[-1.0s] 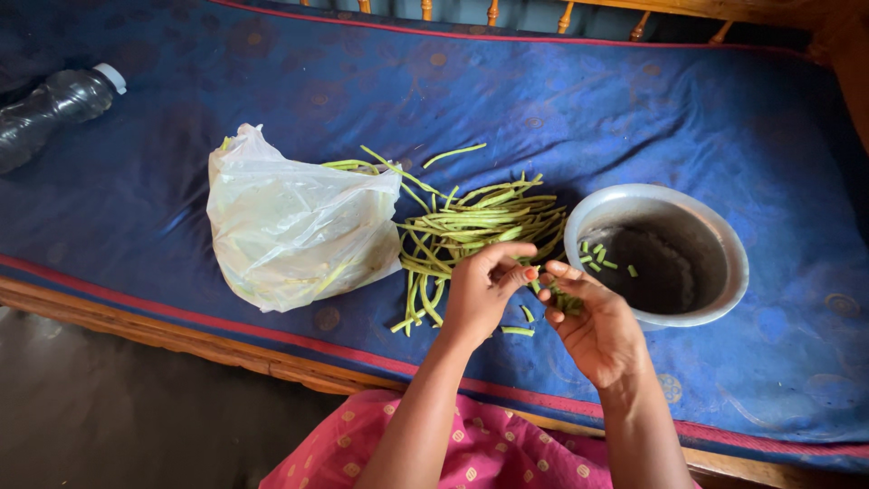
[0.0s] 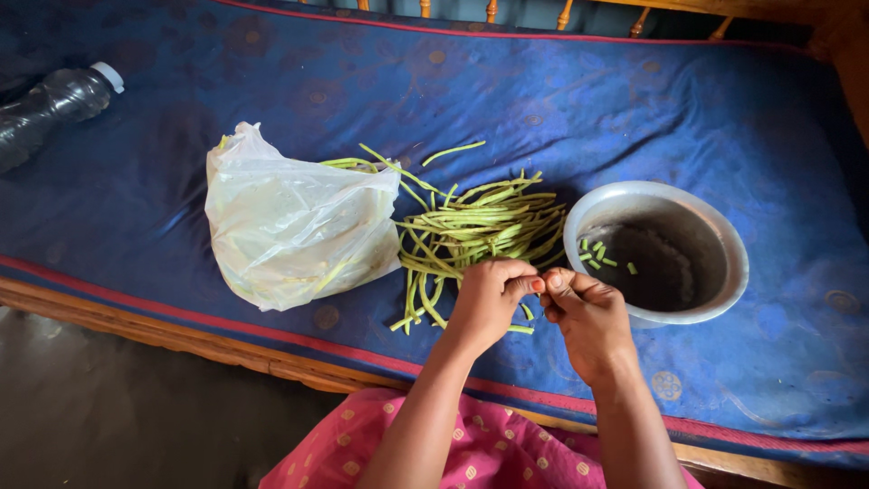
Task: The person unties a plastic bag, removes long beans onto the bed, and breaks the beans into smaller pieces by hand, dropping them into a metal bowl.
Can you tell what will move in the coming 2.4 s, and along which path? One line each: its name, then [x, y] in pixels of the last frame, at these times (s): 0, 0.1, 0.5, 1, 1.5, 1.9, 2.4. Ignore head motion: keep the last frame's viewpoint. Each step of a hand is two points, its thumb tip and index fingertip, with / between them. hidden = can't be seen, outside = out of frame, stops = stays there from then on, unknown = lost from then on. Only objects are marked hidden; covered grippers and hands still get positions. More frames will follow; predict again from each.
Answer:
left hand: [538, 282]/[536, 279] [535, 282]/[538, 278] [538, 276]/[541, 279] [536, 266]/[533, 238] [533, 276]/[530, 270] [533, 282]/[534, 277] [526, 276]/[535, 269]

